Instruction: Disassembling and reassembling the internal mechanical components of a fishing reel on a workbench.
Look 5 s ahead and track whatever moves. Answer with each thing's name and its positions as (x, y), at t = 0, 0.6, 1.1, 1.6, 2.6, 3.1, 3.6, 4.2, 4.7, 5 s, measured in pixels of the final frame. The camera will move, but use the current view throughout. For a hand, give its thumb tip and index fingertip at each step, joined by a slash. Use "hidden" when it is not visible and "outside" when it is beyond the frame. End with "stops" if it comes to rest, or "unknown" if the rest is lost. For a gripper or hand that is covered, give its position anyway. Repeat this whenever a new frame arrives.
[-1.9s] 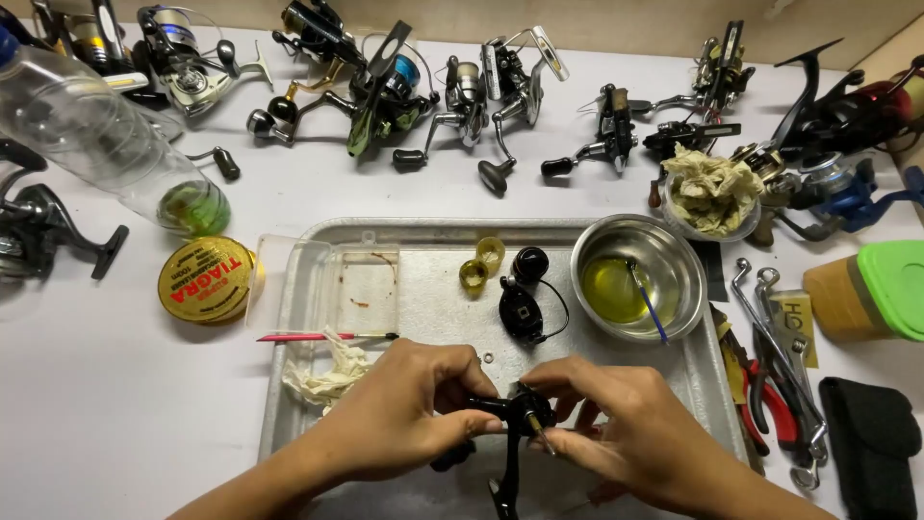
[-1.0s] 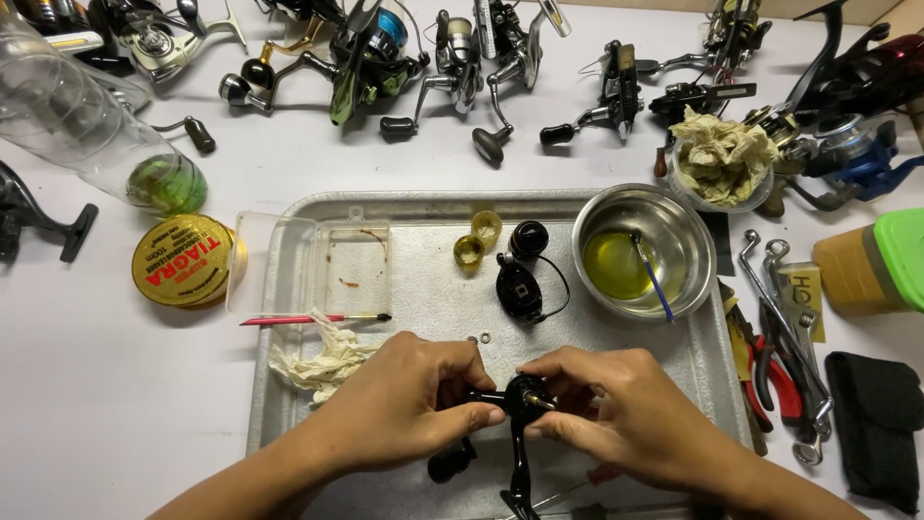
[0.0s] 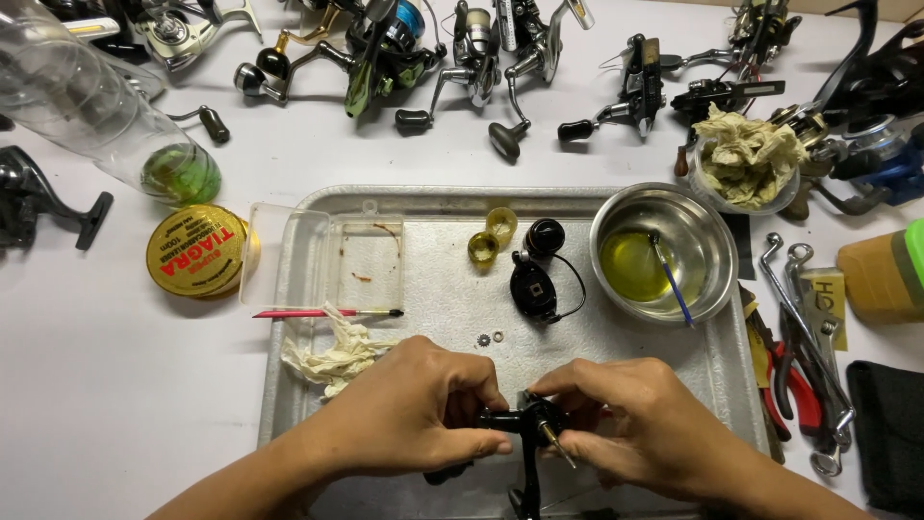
black fishing reel body: (534, 423) (551, 394) (553, 387) (547, 392) (395, 397) (359, 433) (368, 426) (367, 421) (368, 417) (367, 414)
left hand: (509, 452)/(494, 425) (447, 317)/(451, 332) (432, 318)/(450, 323) (427, 342)/(451, 358) (398, 420)/(394, 362) (373, 457)/(370, 391) (382, 449)/(379, 387) (377, 445)/(378, 380) (384, 440)/(376, 381) (384, 436)/(374, 377)
right hand: (555, 439)/(537, 397) (565, 420)/(551, 364) (564, 416)/(554, 356) (565, 405)/(548, 362) (412, 418)/(392, 358) (450, 338)/(438, 342) (455, 341)/(450, 341) (453, 338)/(448, 343) (444, 365)/(436, 356) (444, 370)/(438, 358)

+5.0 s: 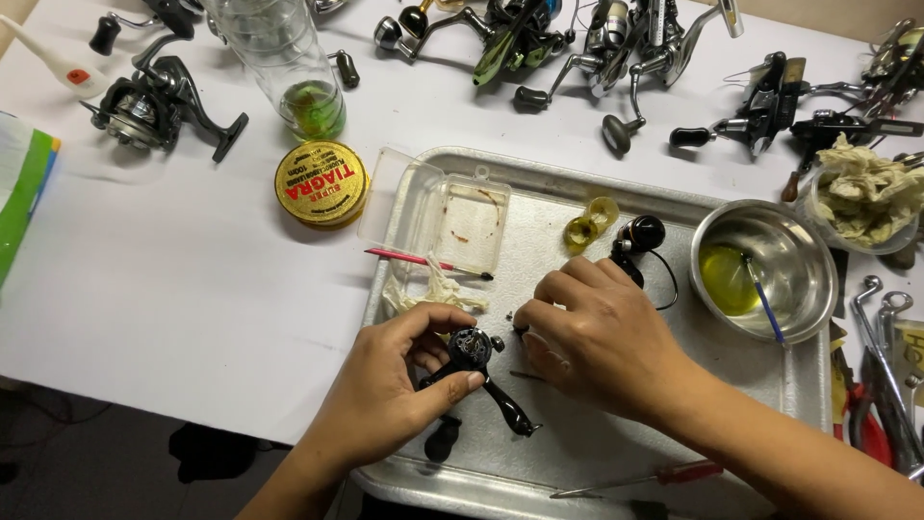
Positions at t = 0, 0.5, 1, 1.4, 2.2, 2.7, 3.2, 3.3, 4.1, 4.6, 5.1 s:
black fishing reel body: (466, 357) (465, 357) (468, 372) (415, 375) (362, 385) (419, 391) (433, 394) (444, 397) (549, 403) stops
crumpled white tissue: (432, 292) (432, 292) (432, 292) (432, 292) (442, 257) (429, 336) stops
left hand: (481, 380)/(476, 326) (479, 378)/(476, 327) (481, 395)/(476, 342) (431, 397)/(423, 344) (373, 414)/(362, 355) (433, 416)/(425, 360) (446, 416)/(445, 361) (454, 419)/(458, 365) (559, 429)/(583, 385) (574, 432)/(589, 395) (569, 432)/(583, 394)
right hand: (533, 335)/(532, 323) (532, 337)/(536, 324) (619, 277)/(603, 274) (572, 320)/(566, 313) (452, 290)/(482, 285) (540, 340)/(545, 330) (513, 321)/(527, 317) (514, 317)/(528, 315) (607, 383)/(604, 385) (598, 394)/(590, 392) (586, 397)/(588, 398)

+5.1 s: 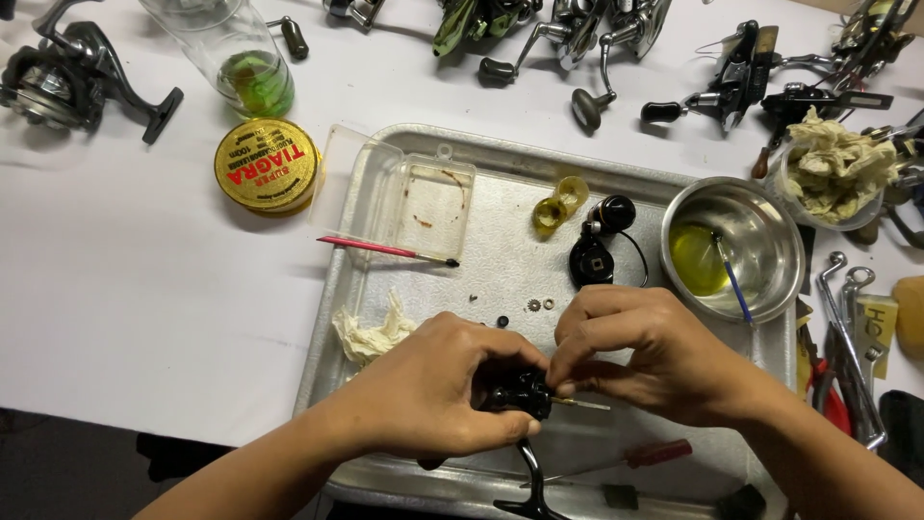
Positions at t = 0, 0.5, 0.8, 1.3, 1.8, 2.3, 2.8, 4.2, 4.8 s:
black fishing reel body: (514, 399) (514, 400) (515, 399) (519, 398) (525, 386) (537, 409) (512, 394) (503, 414) (492, 415)
left hand: (533, 427)/(549, 386) (534, 427)/(552, 390) (533, 427)/(556, 385) (532, 427)/(539, 384) (545, 412)/(557, 384) (563, 438)/(576, 405) (531, 421)/(537, 389) (518, 440)/(532, 399) (502, 437)/(523, 408)
right hand: (551, 390)/(553, 391) (556, 393)/(551, 390) (559, 396)/(553, 391) (555, 396)/(566, 383) (556, 382)/(589, 365) (575, 396)/(590, 387) (638, 352)/(634, 349) (551, 392)/(549, 390) (540, 347)/(542, 350)

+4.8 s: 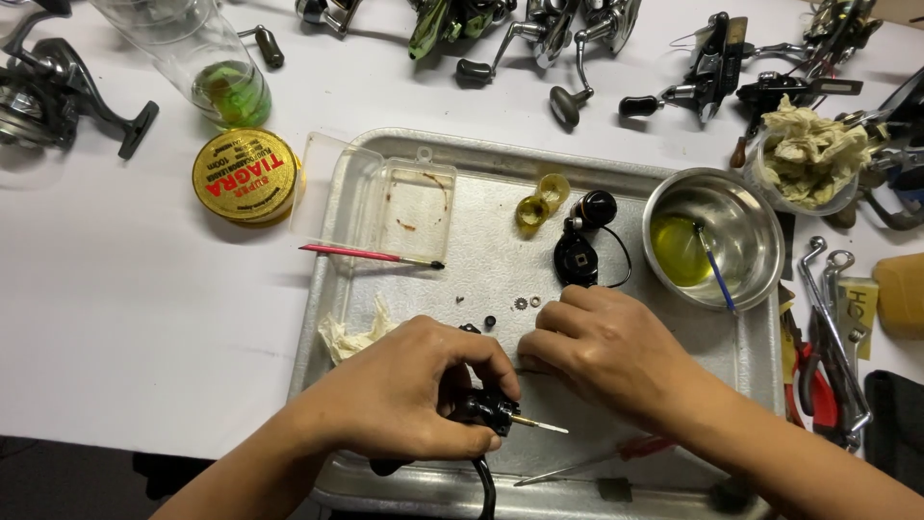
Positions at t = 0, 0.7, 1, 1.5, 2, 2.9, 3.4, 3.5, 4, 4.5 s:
black fishing reel body: (481, 416) (485, 417) (490, 416) (492, 415) (491, 416) (493, 414) (488, 407) (488, 407) (490, 403) (491, 396)
short red-handled screwdriver: (603, 456) (603, 456) (603, 456) (603, 456) (603, 456) (603, 456) (603, 456) (603, 456) (603, 456) (633, 454)
left hand: (491, 438)/(512, 408) (494, 443)/(516, 408) (499, 444)/(521, 405) (499, 448)/(505, 393) (501, 448)/(504, 403) (505, 445)/(519, 404) (504, 432)/(520, 398) (506, 434)/(519, 403) (505, 428)/(520, 398) (509, 421)/(521, 388)
right hand: (528, 346)/(530, 348) (545, 406)/(549, 395) (544, 412)/(541, 403) (529, 410)/(538, 410) (522, 407)/(527, 410) (524, 409)/(539, 392) (516, 398)/(546, 377) (517, 401)/(555, 381) (626, 380)/(618, 379) (666, 459)/(653, 429)

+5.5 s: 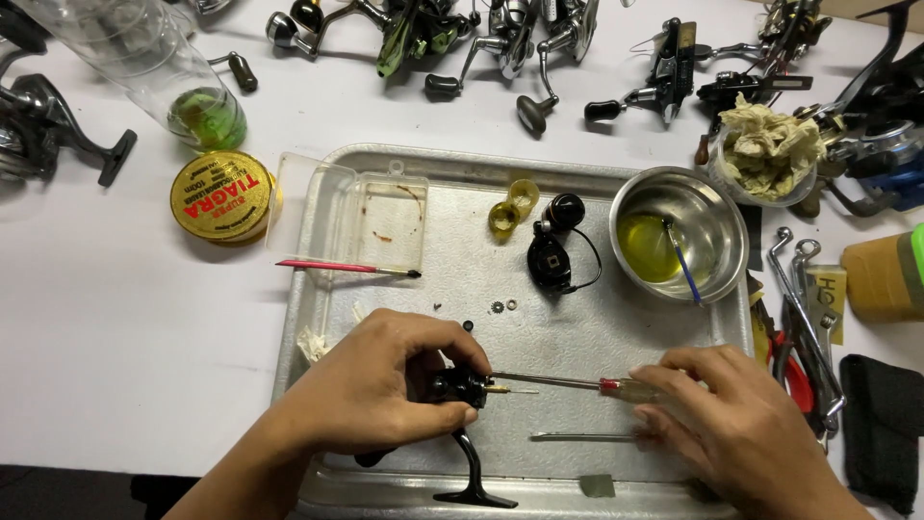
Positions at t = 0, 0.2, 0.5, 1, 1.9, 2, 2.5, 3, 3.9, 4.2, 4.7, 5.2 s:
long screwdriver with clear and red handle: (585, 384) (595, 377) (652, 379) (649, 386) (647, 390) (648, 390) (648, 399) (643, 399) (637, 402) (638, 402) (633, 419) (614, 417)
left hand: (472, 416)/(482, 386) (472, 418)/(485, 387) (467, 419)/(480, 387) (469, 419)/(481, 387) (470, 420)/(482, 389) (472, 422)/(484, 390) (470, 419)/(482, 387) (468, 416)/(470, 369) (472, 414)/(475, 372) stops
right hand: (641, 407)/(639, 375) (623, 390)/(630, 371) (730, 396)/(720, 370) (746, 395)/(730, 377) (741, 397)/(724, 383) (741, 399)/(723, 382) (746, 417)/(712, 402) (695, 416)/(705, 405) (697, 412)/(698, 422) (688, 421)/(697, 423) (683, 440)/(659, 426) (660, 442)/(631, 415)

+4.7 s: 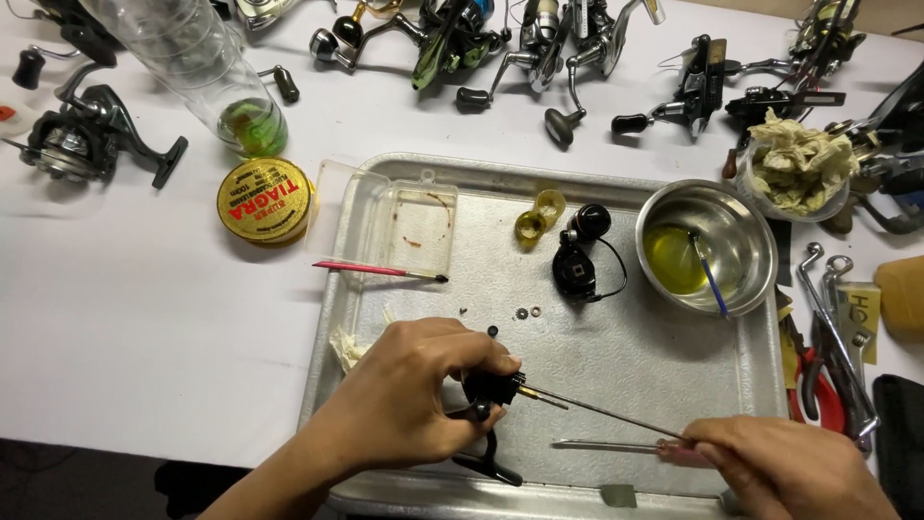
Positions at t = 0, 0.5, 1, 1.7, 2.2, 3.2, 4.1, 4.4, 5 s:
black fishing reel body: (488, 391) (488, 390) (495, 392) (390, 328) (390, 339) (404, 423) (473, 409) (474, 410) (468, 415)
long screwdriver with clear and red handle: (657, 429) (638, 426) (630, 420) (635, 403) (600, 405) hidden hidden hidden hidden
small black lever part: hidden hidden hidden (474, 341) (474, 341) (461, 338) (501, 388) (502, 387) hidden
left hand: (496, 411)/(507, 380) (498, 407)/(508, 373) (494, 406)/(513, 375) (408, 336)/(393, 293) (416, 357)/(395, 315) (425, 442)/(412, 398) (484, 432)/(479, 388) (486, 434)/(481, 391) (486, 435)/(501, 387)
right hand: (708, 452)/(683, 437) (685, 453)/(655, 424) (681, 446)/(647, 407) (663, 424)/(642, 401) (619, 420)/(609, 397) (479, 321)/(495, 340) (507, 392)/(512, 398) (507, 391)/(515, 395) (501, 390)/(511, 384)

